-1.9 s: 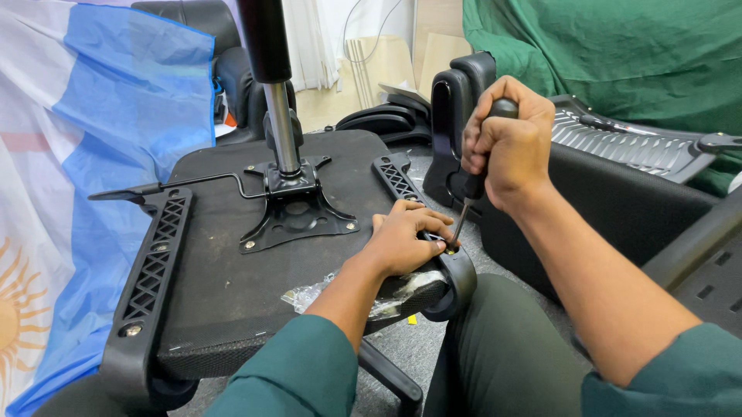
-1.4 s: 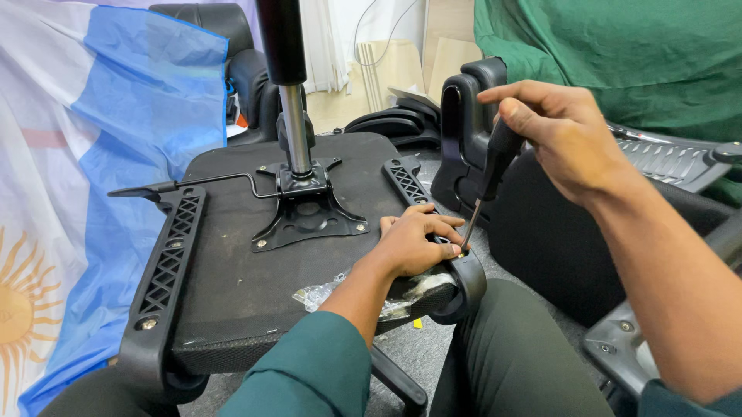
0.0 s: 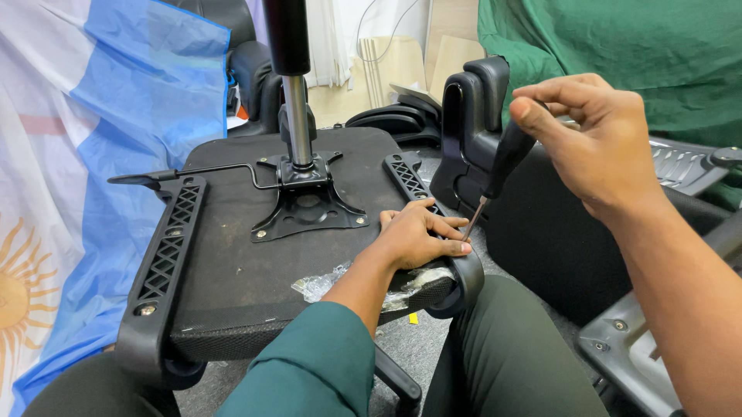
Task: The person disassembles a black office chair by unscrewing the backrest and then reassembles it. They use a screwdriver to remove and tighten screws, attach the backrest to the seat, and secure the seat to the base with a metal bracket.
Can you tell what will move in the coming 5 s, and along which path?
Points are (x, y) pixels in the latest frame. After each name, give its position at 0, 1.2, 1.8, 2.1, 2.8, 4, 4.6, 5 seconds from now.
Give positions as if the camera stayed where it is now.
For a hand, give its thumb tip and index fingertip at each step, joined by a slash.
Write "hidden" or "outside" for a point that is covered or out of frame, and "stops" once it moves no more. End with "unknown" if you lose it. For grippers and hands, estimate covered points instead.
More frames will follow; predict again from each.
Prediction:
right hand: (520, 110)/(515, 92) (524, 120)/(528, 87) (521, 125)/(526, 87) (520, 118)/(545, 127) (499, 166)/(495, 147) (497, 153)/(508, 150) (505, 165)/(510, 147) (503, 168)/(512, 151)

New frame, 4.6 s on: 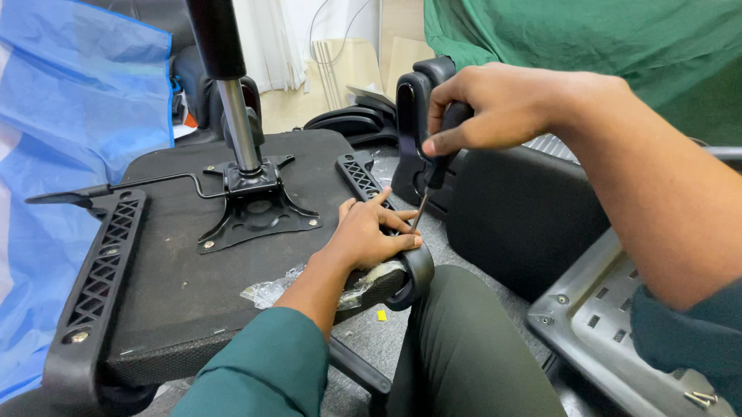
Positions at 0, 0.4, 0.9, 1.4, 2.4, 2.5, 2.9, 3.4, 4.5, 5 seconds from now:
black-handled screwdriver: (437, 171) (439, 174) (425, 166) (418, 166) (414, 165) (415, 166) (421, 166) (423, 166) (427, 164) (434, 165)
right hand: (440, 156)/(445, 139) (439, 160)/(448, 143) (430, 156)/(420, 139) (414, 153)/(416, 134) (414, 153)/(410, 131) (402, 149)/(413, 128) (414, 157)/(419, 144) (420, 152)/(416, 134) (423, 152)/(424, 146) (439, 149)/(436, 139)

